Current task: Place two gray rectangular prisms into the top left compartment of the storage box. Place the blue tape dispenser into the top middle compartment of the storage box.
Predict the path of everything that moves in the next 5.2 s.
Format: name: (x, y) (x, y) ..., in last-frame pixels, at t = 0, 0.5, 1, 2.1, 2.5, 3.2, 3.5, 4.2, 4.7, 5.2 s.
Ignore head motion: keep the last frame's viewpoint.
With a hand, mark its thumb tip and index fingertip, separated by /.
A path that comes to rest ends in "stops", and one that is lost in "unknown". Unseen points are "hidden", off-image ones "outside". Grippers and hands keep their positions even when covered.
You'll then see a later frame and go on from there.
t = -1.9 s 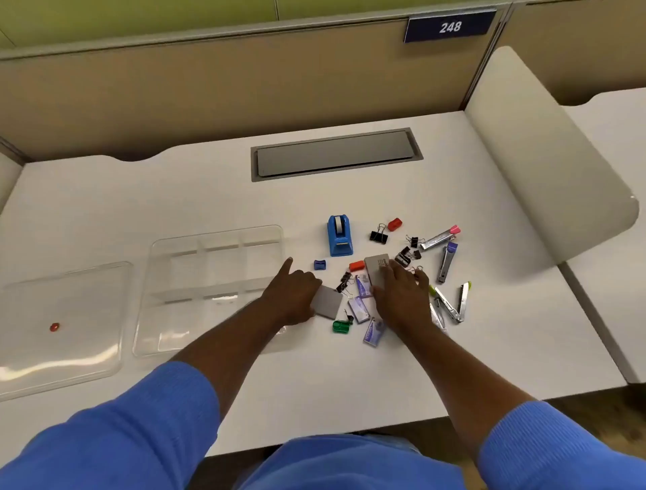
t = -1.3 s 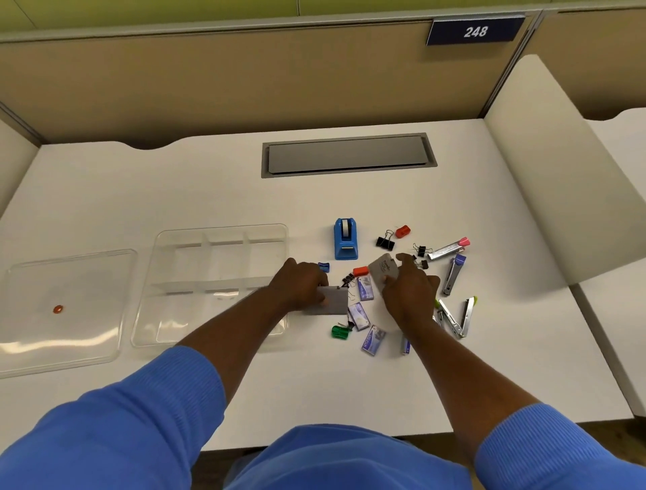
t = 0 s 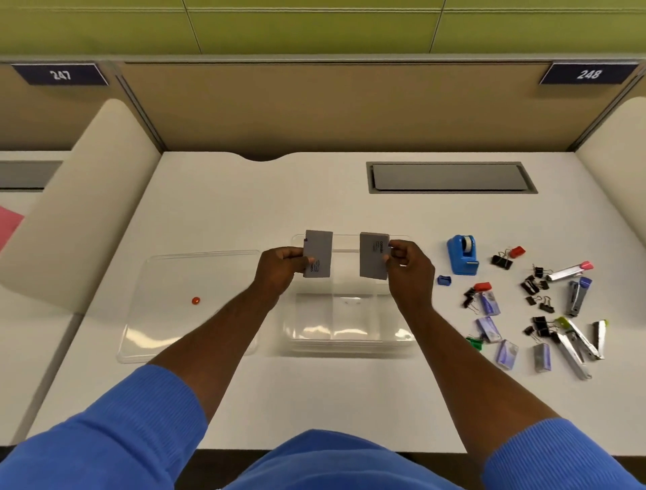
gray rectangular case: (318, 254) (283, 249) (288, 245) (312, 265) stops
gray rectangular case: (374, 256) (311, 259) (300, 270) hidden hidden hidden hidden hidden hidden hidden
blue tape dispenser: (462, 254) (462, 254) (462, 254) (462, 254) (462, 254) (462, 254) (462, 254) (464, 252) (477, 248) (449, 255)
left hand: (309, 262)/(309, 255) (274, 254)/(274, 250) (279, 248)/(279, 245) (306, 261)/(286, 223) (353, 274)/(336, 227) (450, 279)/(433, 237) (468, 272)/(446, 234) (457, 255)/(461, 230) (472, 257)/(468, 222) (463, 279)/(434, 223)
right hand: (387, 259)/(389, 247) (325, 259)/(322, 249) (306, 243)/(312, 239) (312, 256)/(328, 239) (355, 270)/(380, 238) (458, 280)/(483, 258) (465, 275)/(489, 253) (461, 257)/(484, 236) (478, 254)/(507, 226) (447, 263)/(469, 235)

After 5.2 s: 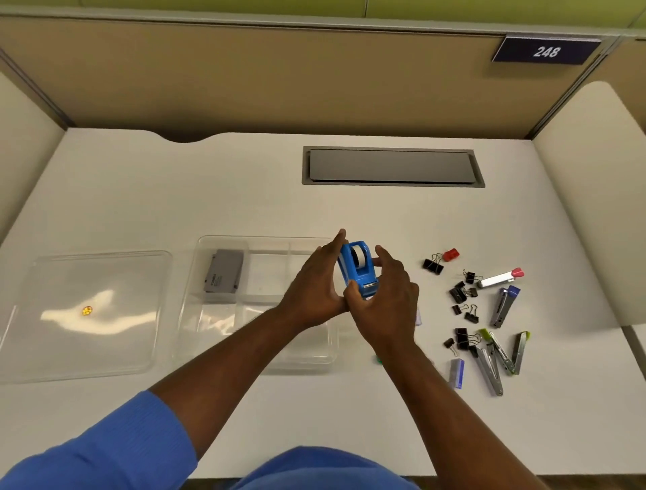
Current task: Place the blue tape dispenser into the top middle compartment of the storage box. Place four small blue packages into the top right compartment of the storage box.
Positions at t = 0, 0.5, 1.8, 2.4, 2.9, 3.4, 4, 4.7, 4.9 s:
blue tape dispenser: (358, 268) (277, 260) (261, 271) stops
small blue and white package: (403, 342) (403, 342) (403, 342) (403, 342) (403, 342) (403, 342) (404, 341) (399, 327) (375, 312)
small blue and white package: (418, 371) (418, 371) (418, 371) (418, 371) (418, 371) (418, 371) (419, 368) (422, 336) (405, 319)
left hand: (365, 298)/(339, 232) (264, 292)/(238, 230) (233, 304)/(207, 243) (280, 351)/(255, 277) (384, 362)/(362, 297) (425, 358)/(403, 305) (425, 357)/(403, 318) (418, 349)/(406, 312) (388, 333)/(381, 298)
right hand: (346, 281)/(377, 247) (265, 271)/(294, 241) (244, 287)/(278, 255) (285, 334)/(325, 292) (387, 350)/(419, 306) (427, 350)/(449, 311) (414, 384)/(423, 346) (423, 352)/(430, 322) (408, 339)/(416, 308)

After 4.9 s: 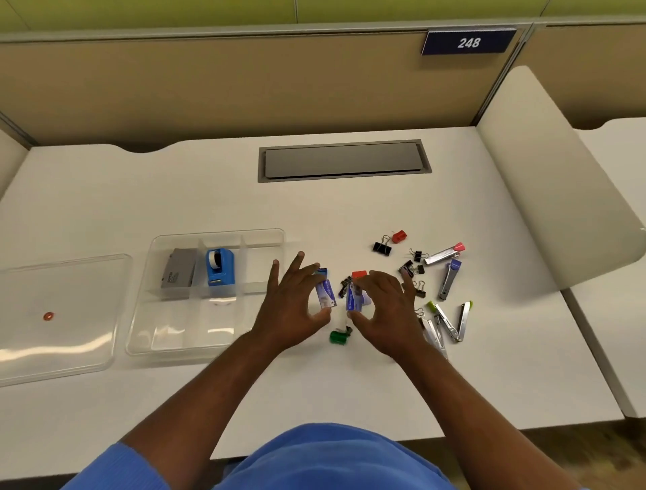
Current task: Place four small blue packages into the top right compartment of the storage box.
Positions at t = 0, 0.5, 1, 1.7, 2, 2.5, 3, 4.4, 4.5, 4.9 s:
small blue and white package: (325, 293) (259, 271) (254, 266) (254, 266) (254, 266) (254, 266) (254, 266) hidden hidden hidden
small blue and white package: (353, 297) (283, 267) (273, 264) (273, 264) (273, 264) (273, 264) (273, 264) (273, 264) (273, 264) hidden
small blue and white package: (362, 292) (362, 292) (362, 292) (362, 292) (362, 292) (362, 292) (364, 299) (251, 269) (249, 266) (255, 267)
small blue and white package: (405, 343) (405, 343) (405, 343) (405, 343) (405, 343) (405, 343) (400, 347) (290, 271) (286, 267) (272, 264)
left hand: (330, 308)/(324, 276) (256, 279)/(248, 250) (250, 265)/(240, 235) (299, 308)/(295, 275) (332, 323)/(332, 288) (357, 317)/(356, 282) (369, 309)/(366, 283) (252, 282)/(236, 241) (250, 279)/(233, 236) (256, 272)/(238, 225)
right hand: (351, 313)/(356, 283) (273, 279)/(279, 252) (260, 266)/(268, 234) (316, 311)/(329, 278) (356, 339)/(371, 307) (397, 359)/(410, 326) (398, 360)/(406, 331) (276, 287)/(282, 256) (270, 281)/(276, 252) (256, 272)/(273, 235)

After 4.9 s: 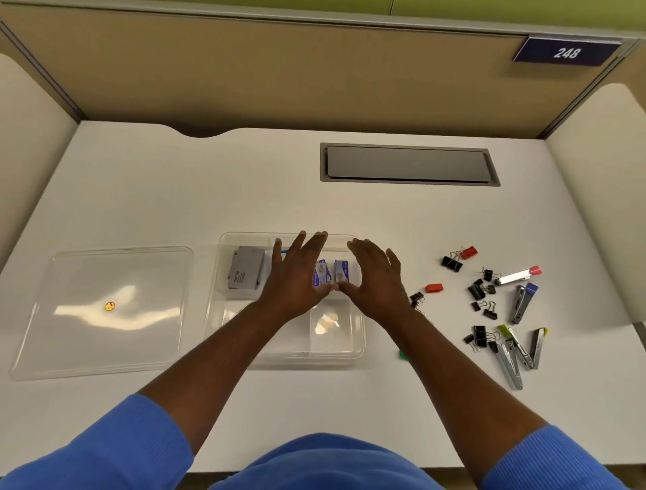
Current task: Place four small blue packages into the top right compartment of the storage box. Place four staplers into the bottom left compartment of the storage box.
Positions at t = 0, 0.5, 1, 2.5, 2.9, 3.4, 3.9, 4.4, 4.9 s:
silver stapler: (509, 366) (509, 366) (509, 366) (497, 354) (501, 356) (469, 337) (338, 320) (335, 313) hidden
green-tipped stapler: (527, 348) (527, 348) (527, 348) (529, 344) (526, 343) (498, 321) (403, 316) (388, 321) (343, 313)
left hand: (340, 283)/(321, 232) (358, 325)/(343, 262) (412, 360)/(403, 303) (500, 369)/(498, 349) (504, 368)/(503, 346) (472, 349)/(468, 324) (342, 333)/(334, 312) (339, 321)/(325, 294) (337, 346)/(312, 297)
right hand: (335, 282)/(353, 244) (360, 325)/(395, 280) (422, 361)/(451, 314) (539, 365)/(547, 340) (540, 362)/(553, 332) (505, 338)/(518, 310) (405, 338)/(419, 303) (383, 341)/(399, 305) (344, 332)/(357, 295)

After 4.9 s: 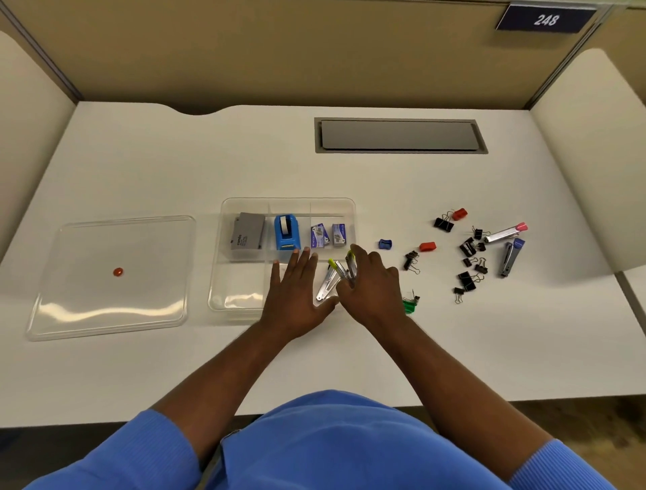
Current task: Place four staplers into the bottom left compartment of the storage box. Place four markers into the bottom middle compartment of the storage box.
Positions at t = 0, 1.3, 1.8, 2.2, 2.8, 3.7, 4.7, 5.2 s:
green-tipped stapler: (342, 271) hidden (312, 276) stops
pink-tipped stapler: (506, 233) (506, 233) (506, 233) (506, 233) (517, 228) (404, 232) (315, 267) (334, 281)
blue-tipped stapler: (512, 258) (512, 258) (512, 258) (512, 258) (517, 249) (425, 239) (339, 271) (337, 273)
left hand: (337, 294)/(312, 253) (381, 278)/(356, 231) (466, 259)/(454, 222) (503, 240)/(496, 219) (510, 232)/(503, 230) (402, 242)/(386, 230) (326, 270)/(306, 260) (334, 283)/(312, 249)
right hand: (344, 281)/(355, 248) (385, 269)/(401, 248) (494, 258)/(507, 246) (509, 252)/(527, 242) (521, 250)/(527, 244) (421, 248)/(429, 246) (324, 264)/(334, 249) (333, 270)/(327, 265)

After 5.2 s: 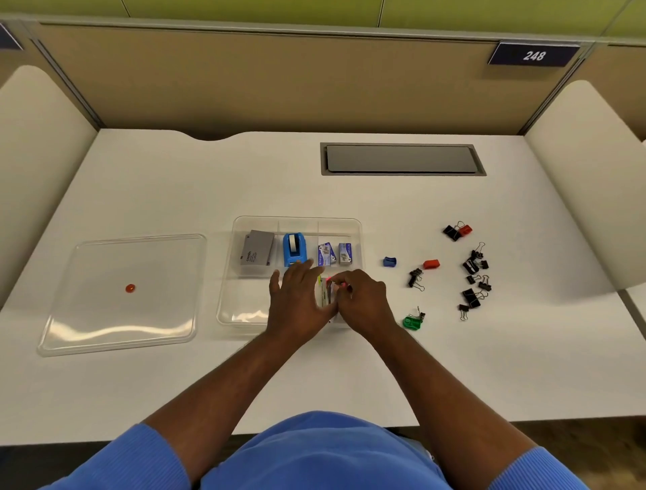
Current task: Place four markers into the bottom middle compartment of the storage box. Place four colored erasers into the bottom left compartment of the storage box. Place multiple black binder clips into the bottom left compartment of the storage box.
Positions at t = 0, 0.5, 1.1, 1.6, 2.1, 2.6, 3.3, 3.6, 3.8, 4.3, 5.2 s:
small blue sharpener: (389, 262) (389, 262) (389, 262) (389, 262) (389, 266) (392, 276) (390, 283) (374, 278) (338, 281) (287, 297) (287, 297)
small red sharpener: (431, 264) (431, 264) (431, 264) (431, 264) (428, 268) (432, 275) (437, 285) (413, 262) (369, 264) (298, 295) (312, 282)
left hand: (341, 299)/(320, 265) (355, 294)/(338, 255) (385, 278)/(385, 248) (391, 264)/(395, 247) (390, 267)/(390, 259) (398, 277)/(391, 267) (403, 286)/(393, 275) (388, 284)/(376, 269) (347, 288)/(339, 272) (298, 296)/(289, 270) (396, 299)/(386, 269)
right hand: (340, 285)/(334, 281) (352, 286)/(359, 263) (419, 289)/(424, 268) (445, 281)/(435, 262) (439, 277)/(435, 265) (444, 283)/(431, 268) (448, 285)/(435, 278) (416, 262)/(412, 254) (369, 263)/(368, 257) (299, 287)/(307, 272) (400, 285)/(412, 264)

